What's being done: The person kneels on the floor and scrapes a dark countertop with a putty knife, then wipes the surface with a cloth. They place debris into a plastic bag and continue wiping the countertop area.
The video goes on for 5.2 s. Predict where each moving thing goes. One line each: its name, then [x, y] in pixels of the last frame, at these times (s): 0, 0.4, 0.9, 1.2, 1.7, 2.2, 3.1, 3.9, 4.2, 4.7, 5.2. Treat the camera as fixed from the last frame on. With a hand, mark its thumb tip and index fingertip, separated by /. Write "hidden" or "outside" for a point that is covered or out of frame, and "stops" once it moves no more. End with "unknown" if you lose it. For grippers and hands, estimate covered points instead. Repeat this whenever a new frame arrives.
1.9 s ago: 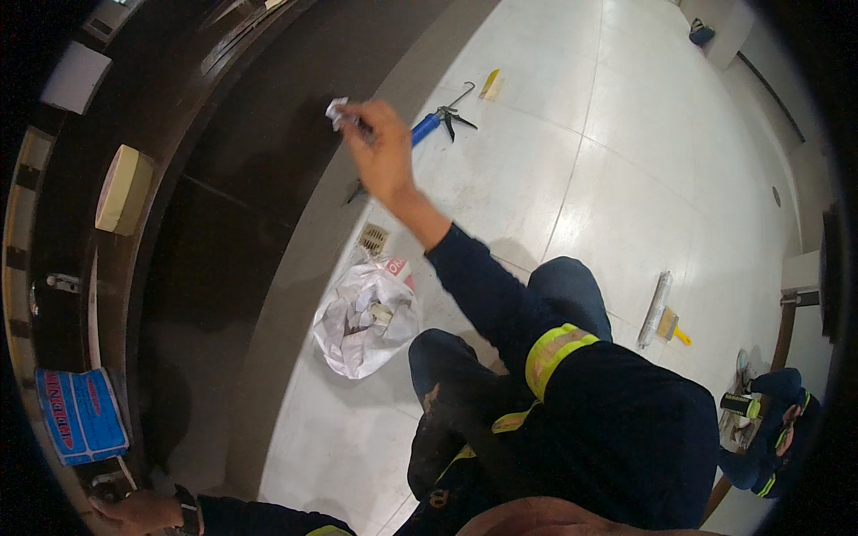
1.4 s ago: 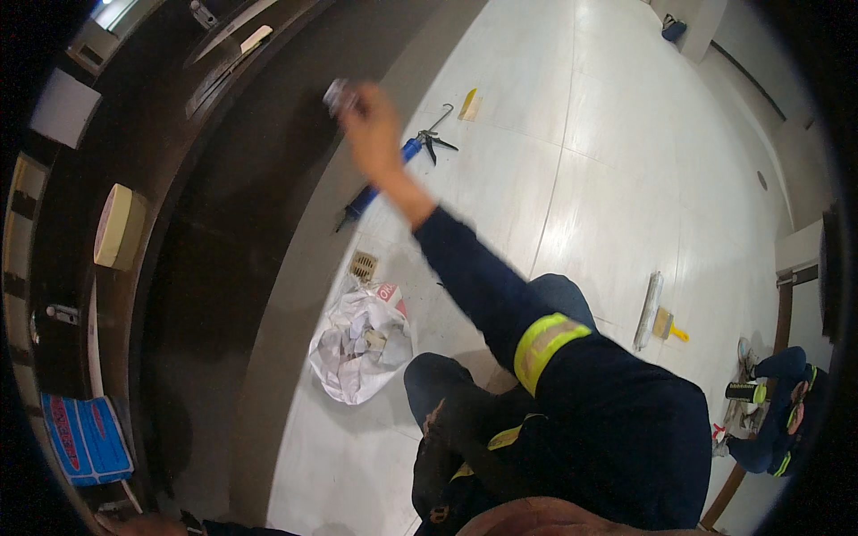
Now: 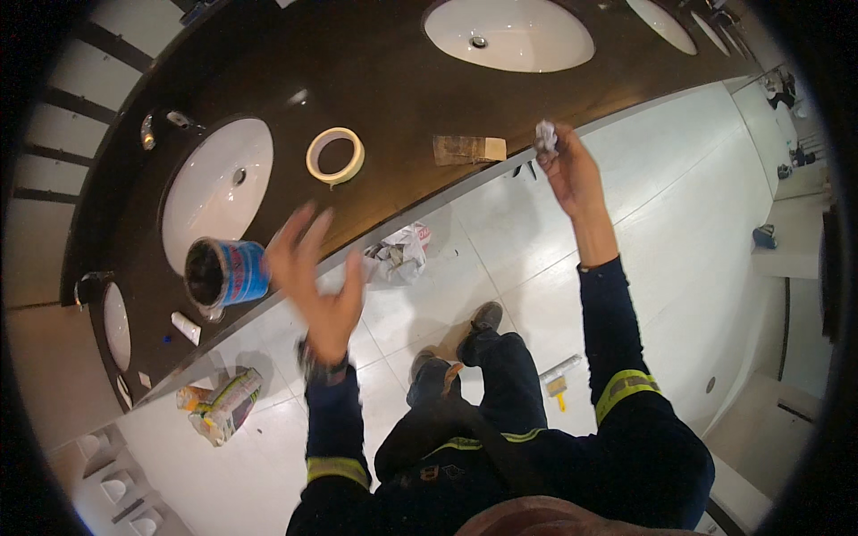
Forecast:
masking tape roll: [335, 155] [341, 148] [352, 288] [274, 381] [289, 448] [253, 484] [272, 510] [218, 408] [220, 408] [249, 409] hidden
narrow putty knife with wooden grip: [469, 150] [459, 148] [498, 127] [476, 248] [368, 360] [252, 436] [228, 420] [230, 417] [230, 417] hidden hidden
small crumpled white cloth: [546, 138] hidden hidden hidden hidden hidden hidden [291, 450] [275, 451] [250, 453] hidden
left hand: [354, 250]/[326, 214] [372, 157]/[318, 123] [379, 319]/[333, 244] [278, 389]/[260, 370] [283, 448]/[284, 444] [235, 484]/[246, 479] [259, 503]/[270, 504] [220, 408]/[219, 401] [217, 405]/[217, 401] [241, 405]/[243, 400] [249, 403]/[250, 397]
right hand: [560, 127]/[548, 124] [481, 141]/[485, 117] [513, 133]/[515, 121] [493, 253]/[506, 259] [378, 355]/[391, 355] [261, 436]/[268, 433] [224, 412]/[228, 415] [286, 451]/[293, 447] [253, 455]/[257, 449] [247, 454]/[248, 448] [267, 454]/[269, 448]

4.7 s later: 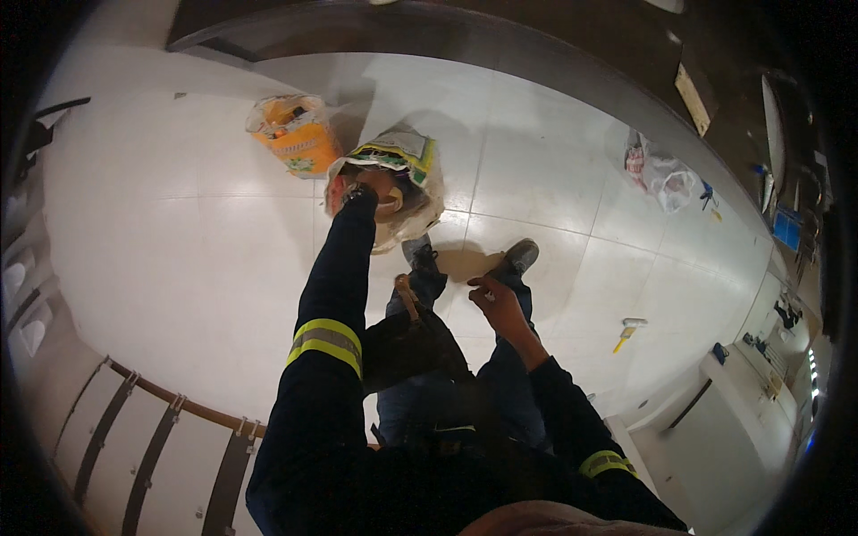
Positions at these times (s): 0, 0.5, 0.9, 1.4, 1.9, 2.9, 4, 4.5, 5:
narrow putty knife with wooden grip: hidden hidden hidden [541, 155] [638, 54] [688, 142] hidden hidden hidden
wide metal scraper with pale grip: [696, 96] [696, 96] [696, 96] [696, 96] [685, 91] [703, 162] hidden [772, 185] [379, 208]
stack of cream-coated scrapers: outside outside outside outside outside outside hidden [771, 198] [366, 214]
small crumpled white cloth: [489, 296] hidden hidden hidden hidden [712, 175] hidden hidden hidden
left hand: [389, 190]/[384, 183] [379, 190]/[376, 181] [370, 201]/[365, 192] [522, 192]/[521, 193] [636, 71]/[618, 40] [363, 37]/outside unknown
right hand: [472, 295]/[472, 283] [475, 298]/[476, 288] [487, 298]/[486, 289] [552, 240]/[530, 232] [661, 113]/[649, 115] [711, 177]/[702, 172] unknown

